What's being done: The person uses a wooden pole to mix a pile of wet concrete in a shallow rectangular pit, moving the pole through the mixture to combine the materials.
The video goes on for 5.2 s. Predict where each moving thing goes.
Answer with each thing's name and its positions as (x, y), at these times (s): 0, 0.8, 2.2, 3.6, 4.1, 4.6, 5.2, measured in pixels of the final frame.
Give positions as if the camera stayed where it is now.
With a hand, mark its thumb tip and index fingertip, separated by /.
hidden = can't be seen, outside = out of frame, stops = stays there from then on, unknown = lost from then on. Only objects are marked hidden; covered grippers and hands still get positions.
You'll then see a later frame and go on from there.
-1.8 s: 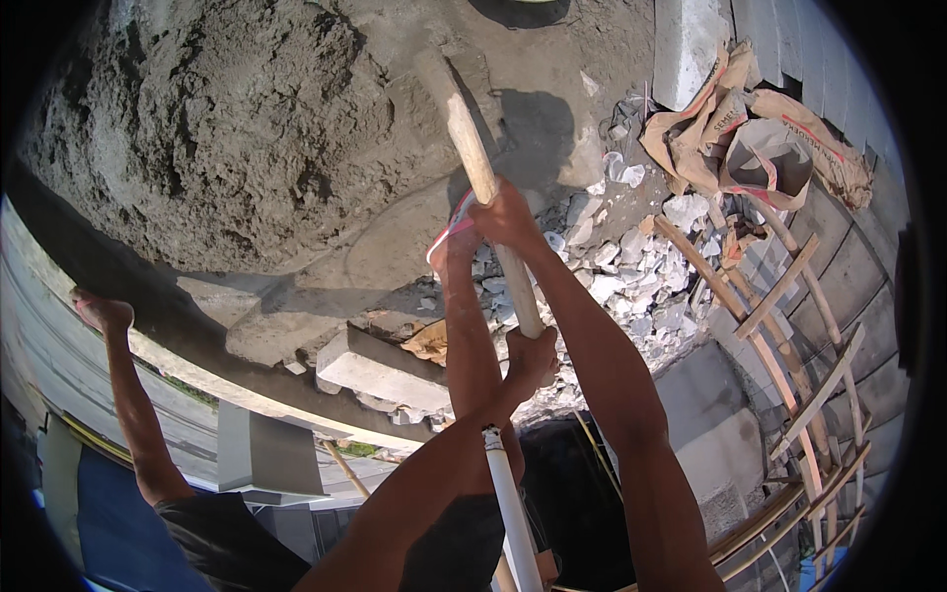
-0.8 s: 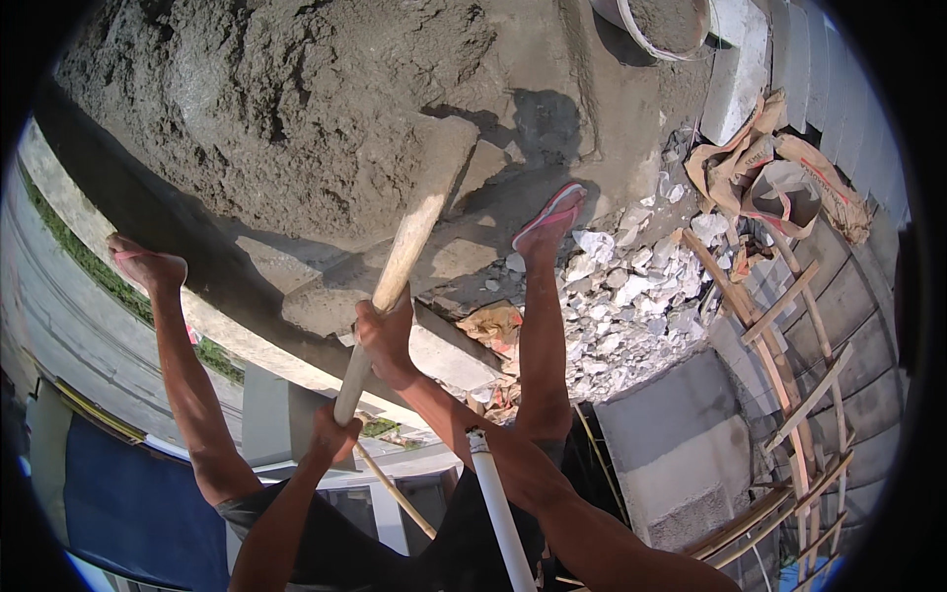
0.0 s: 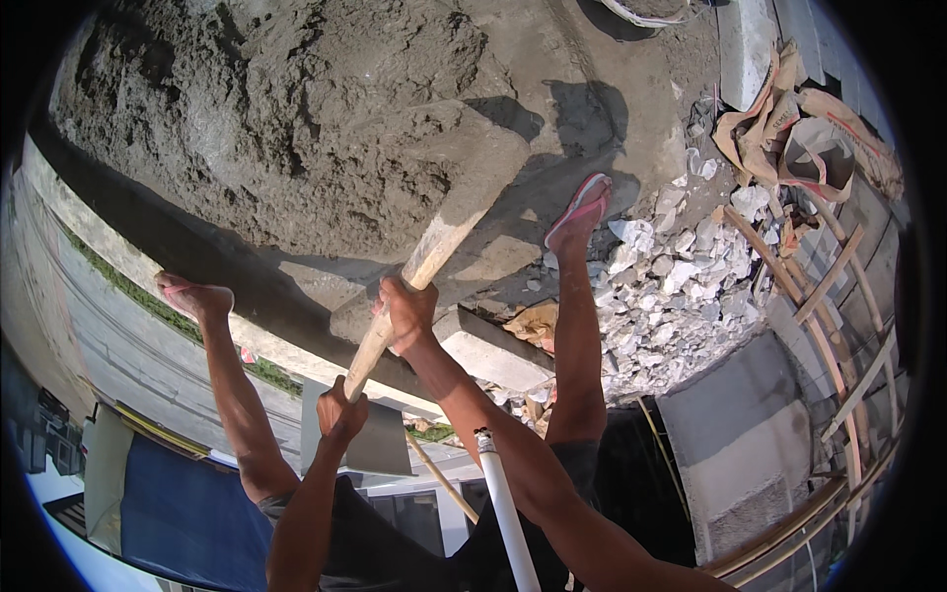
wooden-handled hoe: (429, 255) (526, 225) (470, 281) (597, 169) (587, 181) (553, 191) (418, 285)
left hand: (359, 394)/(350, 390) (411, 334)/(404, 315) (353, 378)/(352, 365) (655, 293)/(646, 289) (633, 317)/(619, 307) (598, 375)/(593, 377) (375, 395)/(371, 382)
right hand: (381, 282)/(386, 285) (482, 233)/(492, 229) (411, 294)/(419, 288) (603, 207)/(612, 192) (578, 210)/(594, 188) (532, 211)/(560, 190) (377, 322)/(381, 321)

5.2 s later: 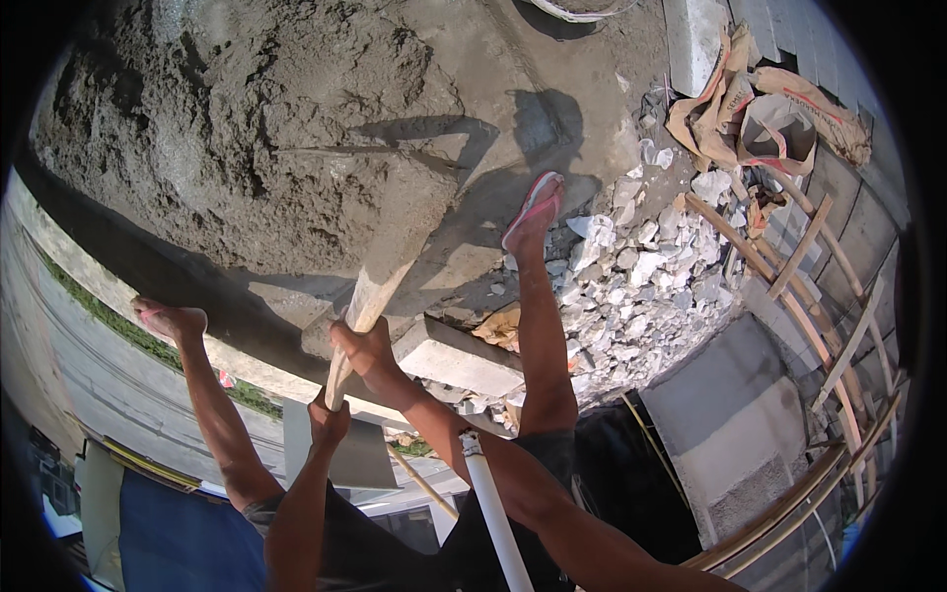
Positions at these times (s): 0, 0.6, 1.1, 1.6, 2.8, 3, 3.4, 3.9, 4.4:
wooden-handled hoe: (373, 289) (496, 196) (455, 210) (347, 256) (532, 189) (543, 184) (533, 189) (541, 223) (509, 208)
left hand: (342, 402)/(338, 390) (431, 264)/(425, 251) (384, 272)/(378, 257) (219, 355)/(213, 328) (440, 301)/(432, 279) (468, 290)/(461, 278) (465, 285)/(459, 270) (461, 299)/(459, 288) (439, 326)/(438, 315)
right hand: (332, 324)/(337, 324) (505, 157)/(507, 163) (481, 168)/(482, 173) (325, 242)/(328, 248) (503, 181)/(510, 183) (514, 180)/(531, 170) (505, 190)/(523, 180) (525, 206)/(529, 206) (486, 203)/(496, 200)

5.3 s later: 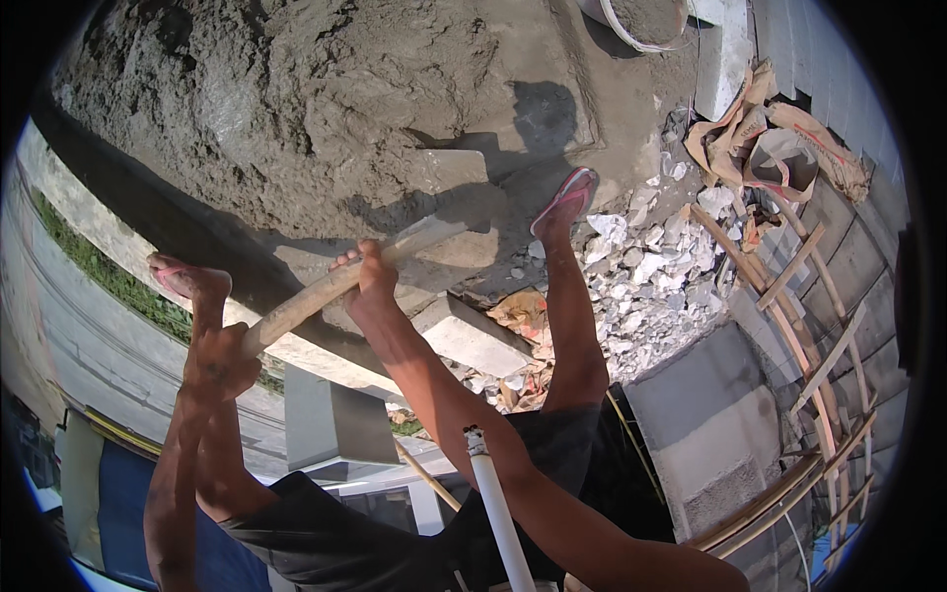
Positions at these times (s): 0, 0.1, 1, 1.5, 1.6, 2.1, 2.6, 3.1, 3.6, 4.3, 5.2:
wooden-handled hoe: (400, 249) (358, 264) (481, 232) (417, 267) (404, 263) (350, 326) (516, 222) (494, 223) (420, 257) (396, 298) (421, 182)
left hand: (244, 352)/(241, 345) (191, 366)/(185, 352) (415, 347)/(408, 335) (315, 366)/(311, 353) (280, 350)/(280, 331) (166, 384)/(162, 376) (461, 326)/(448, 312) (418, 331)/(410, 318) (352, 369)/(345, 361) (254, 429)/(247, 405) (396, 354)/(383, 331)
right hand: (364, 239)/(364, 248) (315, 267)/(316, 275) (455, 233)/(457, 237) (393, 260)/(395, 263) (379, 248)/(379, 253) (285, 324)/(291, 325) (505, 205)/(518, 197) (476, 214)/(492, 212) (402, 249)/(416, 247) (367, 288)/(370, 292) (390, 191)/(401, 188)

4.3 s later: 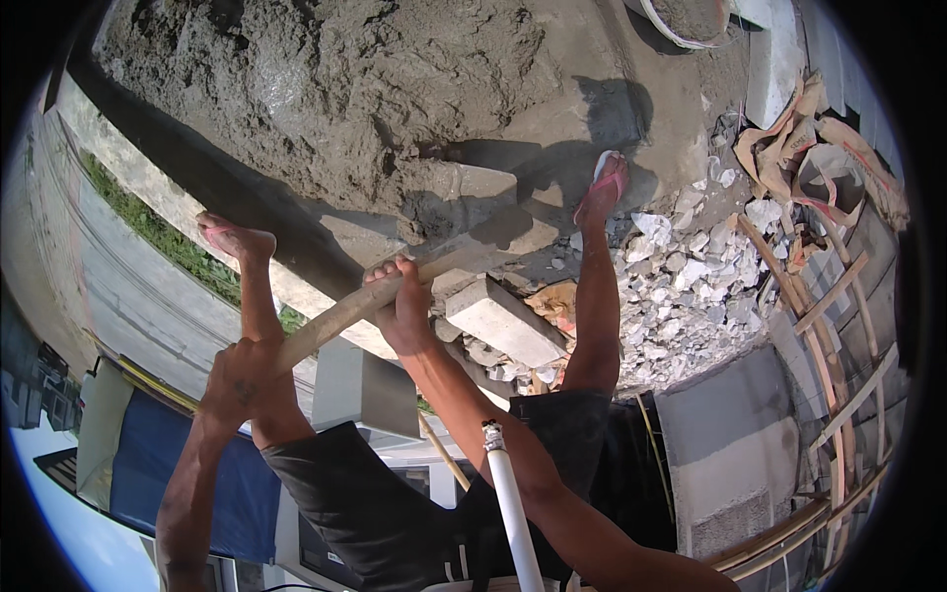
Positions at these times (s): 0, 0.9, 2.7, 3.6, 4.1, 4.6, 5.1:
wooden-handled hoe: (422, 269) (454, 161) (456, 265) (387, 244) (402, 283) (342, 295) (386, 165)
left hand: (271, 377)/(268, 355) (418, 324)/(408, 301) (313, 361)/(316, 338) (331, 348)/(319, 336) (288, 411)/(277, 389) (206, 345)/(200, 337) (340, 318)/(325, 303)
right hand: (396, 258)/(398, 262) (424, 168)/(436, 167) (413, 260)/(424, 259) (373, 243)/(377, 247) (366, 272)/(370, 281) (263, 303)/(278, 293) (372, 159)/(380, 167)

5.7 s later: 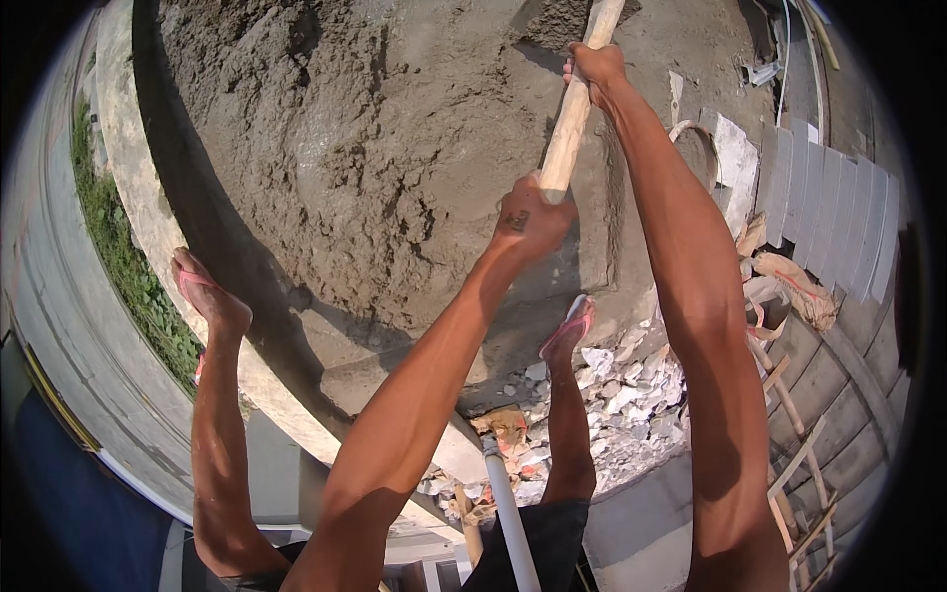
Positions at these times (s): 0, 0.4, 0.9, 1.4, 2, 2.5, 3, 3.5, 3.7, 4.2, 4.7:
wooden-handled hoe: (595, 47) (442, 256) (343, 365) (416, 271) (590, 166) (455, 304) (396, 429) (521, 247) (611, 199) (555, 284) (422, 337)
left hand: (558, 225)/(544, 217) (395, 396)/(384, 377) (185, 397)/(182, 378) (339, 440)/(327, 416) (576, 300)/(562, 290) (321, 429)/(318, 397) (187, 448)/(179, 435) (479, 423)/(471, 399) (579, 356)/(568, 333) (516, 384)/(500, 370) (271, 406)/(273, 385)
right hand: (555, 60)/(565, 66) (434, 230)/(438, 234) (283, 358)/(285, 351) (392, 266)/(395, 272) (566, 160)/(574, 161) (433, 290)/(437, 293) (315, 426)/(316, 412) (499, 253)/(507, 249) (586, 203)/(595, 198) (543, 265)/(545, 269) (418, 320)/(419, 321)

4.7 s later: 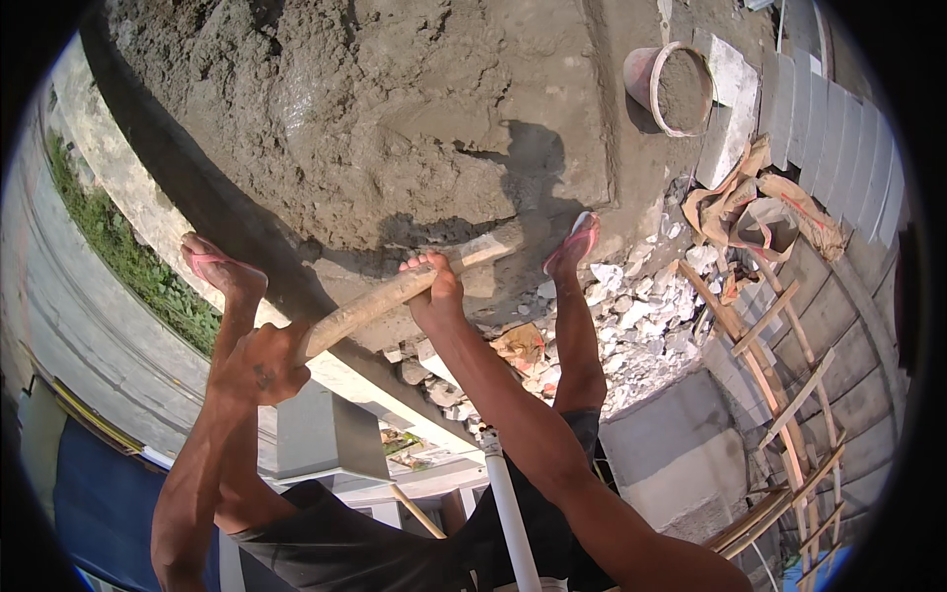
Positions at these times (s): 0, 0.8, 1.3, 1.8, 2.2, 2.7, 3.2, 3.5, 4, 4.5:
wooden-handled hoe: (441, 266) (463, 228) (600, 231) (480, 266) (400, 316) (415, 368) (520, 139) (464, 102) (418, 268) (435, 345)
left hand: (306, 356)/(305, 336) (371, 377)/(367, 355) (556, 326)/(544, 311) (432, 341)/(417, 331) (249, 393)/(254, 366) (212, 447)/(210, 428) (512, 330)/(502, 301) (495, 252)/(493, 251) (345, 433)/(342, 406) (262, 411)/(260, 386)
right hand: (436, 250)/(437, 250) (441, 234)/(443, 241) (589, 220)/(593, 221) (475, 244)/(476, 248) (397, 295)/(397, 300) (356, 361)/(362, 357) (496, 139)/(514, 126) (454, 83)/(478, 76) (420, 250)/(424, 254) (376, 344)/(380, 327)

